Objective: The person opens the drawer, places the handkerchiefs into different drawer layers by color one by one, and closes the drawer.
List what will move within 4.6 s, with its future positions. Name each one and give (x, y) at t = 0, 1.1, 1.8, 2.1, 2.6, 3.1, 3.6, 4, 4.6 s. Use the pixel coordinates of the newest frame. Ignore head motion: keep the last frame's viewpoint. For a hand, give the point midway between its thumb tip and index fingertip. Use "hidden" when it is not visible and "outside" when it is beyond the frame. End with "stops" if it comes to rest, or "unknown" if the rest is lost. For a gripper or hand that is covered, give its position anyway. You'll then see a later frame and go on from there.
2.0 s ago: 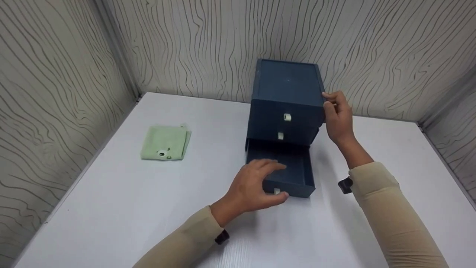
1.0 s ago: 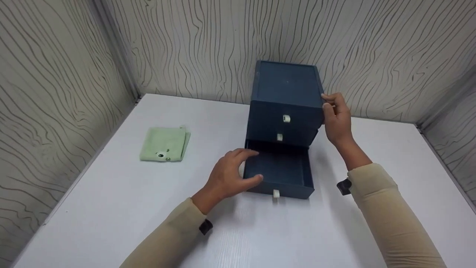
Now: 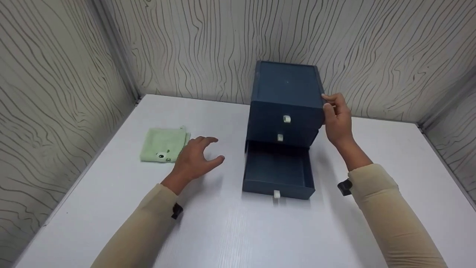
folded green handkerchief: (164, 145) (164, 145) (164, 145) (165, 144) (165, 143) (165, 142) (165, 141) (168, 140) (171, 133)
left hand: (226, 155) (190, 152) (187, 157) (186, 158) (184, 155) (182, 158) (180, 160) (175, 153) (171, 144)

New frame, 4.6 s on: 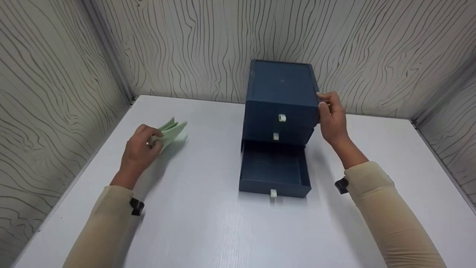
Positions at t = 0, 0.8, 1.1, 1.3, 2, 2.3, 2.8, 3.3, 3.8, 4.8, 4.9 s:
folded green handkerchief: (165, 135) (198, 134) (214, 137) (222, 138) (253, 147) (267, 149) (274, 148) (282, 157) (280, 156) (273, 167) (273, 167)
left hand: (166, 146) (193, 146) (206, 149) (213, 151) (241, 158) (256, 160) (264, 158) (271, 162) (271, 163) stops

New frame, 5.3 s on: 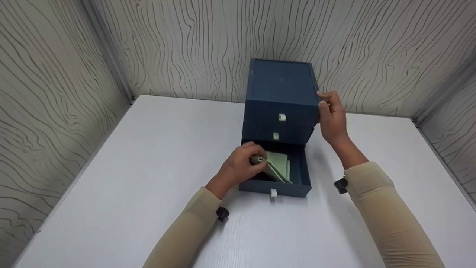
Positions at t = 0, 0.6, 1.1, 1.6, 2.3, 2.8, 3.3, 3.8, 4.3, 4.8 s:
left hand: (271, 167) (272, 164) (271, 163) (275, 166) (277, 171) (278, 184) (281, 198) (283, 203) stops

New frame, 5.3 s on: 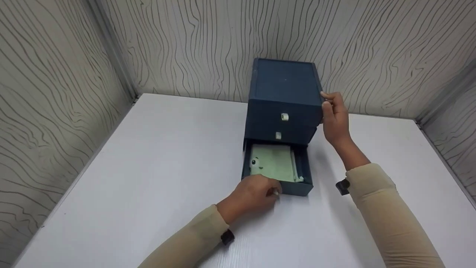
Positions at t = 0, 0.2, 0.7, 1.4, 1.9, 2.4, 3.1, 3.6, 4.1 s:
folded green handkerchief: (273, 163) (273, 162) (273, 157) (273, 152) (273, 150) hidden hidden hidden hidden
dark blue drawer with white pull tab: (277, 171) (277, 170) (277, 166) (276, 161) (276, 157) (275, 154) (275, 150) stops
left hand: (282, 201) (282, 200) (283, 192) (283, 181) (282, 174) (283, 169) (282, 164) stops

